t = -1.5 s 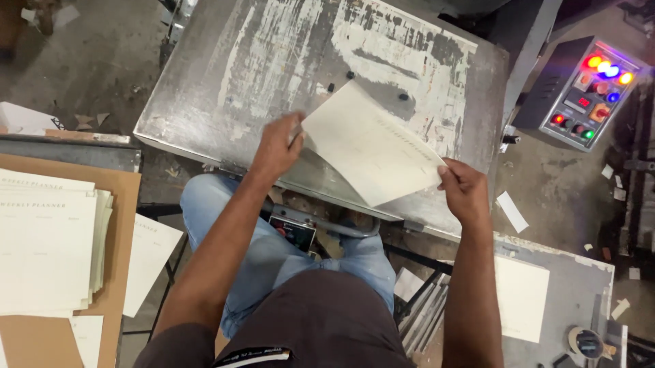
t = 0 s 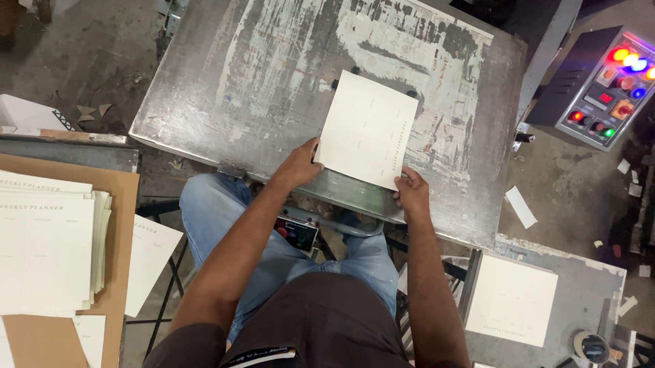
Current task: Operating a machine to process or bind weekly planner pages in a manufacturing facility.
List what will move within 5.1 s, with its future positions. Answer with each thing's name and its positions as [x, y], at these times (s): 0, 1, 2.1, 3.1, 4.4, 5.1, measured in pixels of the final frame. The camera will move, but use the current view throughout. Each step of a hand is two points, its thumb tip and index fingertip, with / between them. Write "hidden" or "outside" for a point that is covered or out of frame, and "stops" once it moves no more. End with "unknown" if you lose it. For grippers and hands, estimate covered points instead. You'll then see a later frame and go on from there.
left hand: [322, 167]/[320, 138] [321, 168]/[317, 140] [322, 168]/[316, 140] [312, 240]/[315, 228] [309, 245]/[302, 233] [325, 252]/[328, 248]
right hand: [397, 179]/[399, 169] [386, 191]/[396, 167] [395, 160]/[401, 153] [392, 153]/[413, 142] [384, 147]/[408, 129] [430, 104]/[442, 92]

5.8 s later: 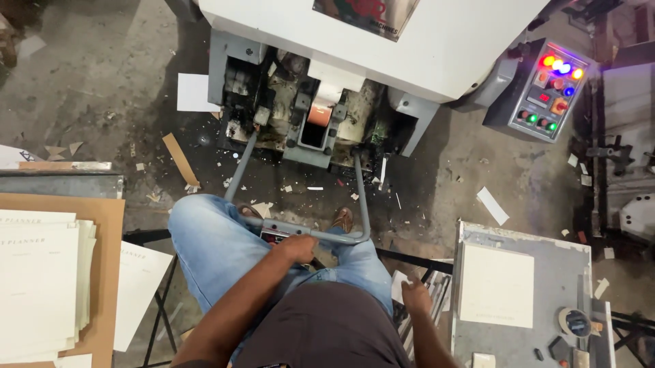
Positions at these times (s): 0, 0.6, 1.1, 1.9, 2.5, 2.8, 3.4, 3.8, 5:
cream weekly planner sheet: hidden hidden [343, 136] [344, 136] [344, 136] [345, 140] [311, 174] [260, 172] [240, 187]
left hand: [309, 255]/[313, 247] [310, 257]/[315, 246] [312, 257]/[315, 249] [300, 190]/[297, 169] [300, 188]/[296, 168] [299, 187]/[294, 169] [277, 209]/[281, 200] [235, 222]/[238, 210] [215, 242]/[218, 230]
right hand: [404, 280]/[412, 276] [369, 237]/[370, 226] [341, 237]/[338, 225] [388, 171]/[385, 180] [384, 165]/[379, 169] [379, 179]/[377, 176] [359, 205]/[353, 197] [325, 194]/[319, 187] [310, 210]/[303, 200]

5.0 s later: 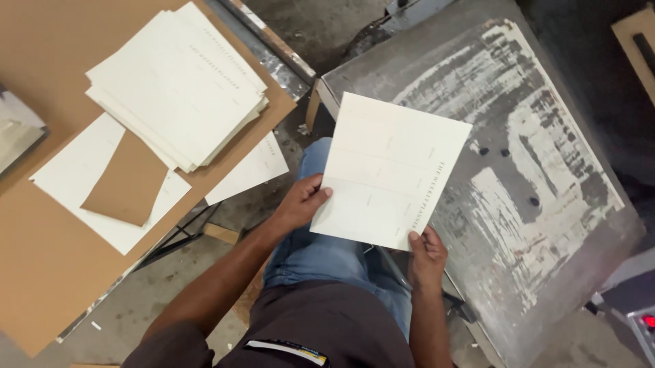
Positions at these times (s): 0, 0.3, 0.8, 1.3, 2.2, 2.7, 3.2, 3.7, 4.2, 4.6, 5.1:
cream weekly planner sheet: [389, 171] [387, 169] [394, 168] [454, 190] [489, 117] [471, 108] [445, 108] [458, 96] [421, 165] [447, 212] [439, 188]
left hand: [330, 190]/[337, 183] [327, 190]/[335, 184] [333, 190]/[340, 182] [399, 157]/[421, 116] [414, 132]/[425, 130] [399, 114]/[410, 111] [384, 114]/[395, 109] [384, 112]/[396, 106] [378, 140]/[391, 138] [412, 173]/[408, 175] [376, 139]/[376, 113]
right hand: [412, 233]/[411, 221] [409, 231]/[407, 219] [422, 230]/[423, 218] [522, 195]/[512, 182] [575, 187]/[588, 168] [407, 271]/[408, 263] [393, 270]/[393, 258] [389, 266]/[389, 256] [435, 253]/[441, 241] [482, 234]/[500, 213] [488, 243]/[492, 231]

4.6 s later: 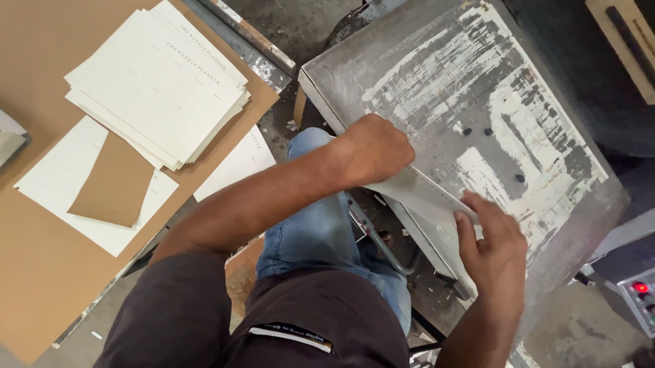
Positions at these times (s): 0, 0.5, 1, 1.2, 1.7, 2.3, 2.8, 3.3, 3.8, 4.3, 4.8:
cream weekly planner sheet: [425, 194] [417, 173] [395, 168] [367, 138] [110, 65] [106, 55] [197, 114] stops
left hand: [389, 157]/[386, 159] [352, 124]/[351, 97] [341, 185]/[348, 181] [311, 171]/[319, 164] [138, 94]/[141, 92] [131, 103]/[130, 107] [122, 122]/[113, 126] [245, 125]/[245, 119] [382, 259]/[388, 252] [368, 258]/[373, 253] [365, 259]/[371, 255]
right hand: [459, 213]/[475, 191] [466, 224]/[469, 212] [430, 211]/[435, 195] [411, 199]/[413, 185] [370, 210]/[371, 195] [361, 216]/[363, 202] [366, 230]/[369, 215] [457, 324]/[463, 320] outside outside outside

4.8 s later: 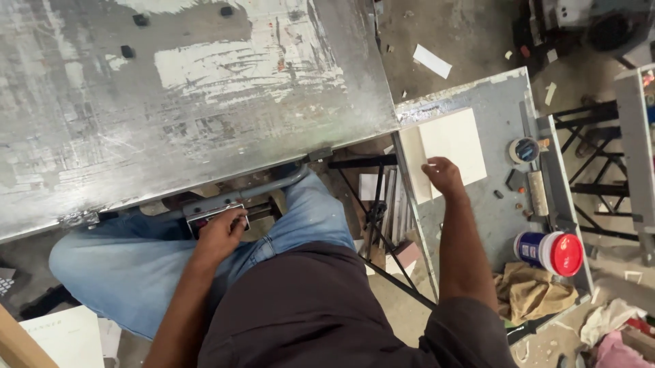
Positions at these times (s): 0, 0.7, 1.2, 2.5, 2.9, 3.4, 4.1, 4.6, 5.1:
cream weekly planner sheet: [445, 153] [248, 119] [230, 143] [244, 123] [232, 129] [237, 87] [220, 97] [218, 94] [216, 94]
left hand: [243, 222]/[244, 211] [213, 185]/[236, 186] [233, 192]/[244, 187] [177, 157]/[176, 147] [178, 157]/[175, 147] [124, 132]/[90, 105] [195, 160]/[187, 141] stops
right hand: [423, 166]/[430, 159] [299, 164]/[286, 155] [290, 175]/[286, 166] [291, 123]/[293, 103] [293, 102]/[286, 87] [316, 114]/[310, 106] [283, 128]/[282, 122] [280, 121]/[280, 110] [279, 120]/[278, 109]

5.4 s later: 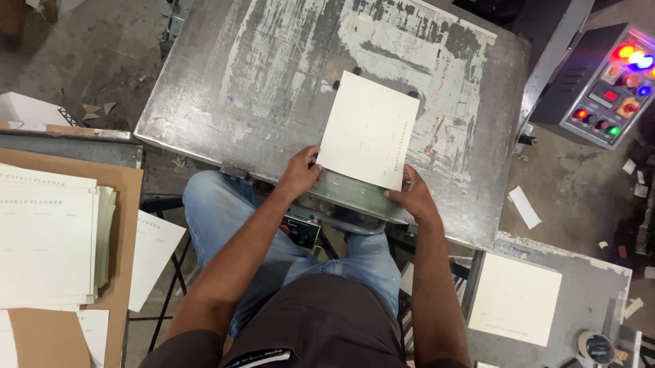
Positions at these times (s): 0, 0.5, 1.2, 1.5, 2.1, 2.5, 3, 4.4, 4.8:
cream weekly planner sheet: [368, 131] [369, 130] [368, 122] [373, 121] [368, 120] [373, 117] hidden hidden [367, 127]
cream weekly planner sheet: [515, 300] [515, 300] [515, 300] [515, 300] [515, 300] [515, 300] [515, 300] [529, 292] [524, 298]
left hand: [320, 166]/[320, 148] [320, 166]/[320, 148] [309, 215]/[313, 209] [307, 232]/[307, 228] [301, 260]/[299, 252] [312, 240]/[316, 227] [316, 237]/[326, 230] [307, 227]/[316, 218] [315, 237]/[323, 227]
right hand: [386, 192]/[394, 166] [388, 193]/[393, 166] [388, 188]/[401, 159] [385, 184]/[400, 156] [380, 172]/[395, 153] [395, 157]/[415, 148] [400, 177]/[410, 164] [488, 291]/[495, 288] [482, 294]/[494, 294]

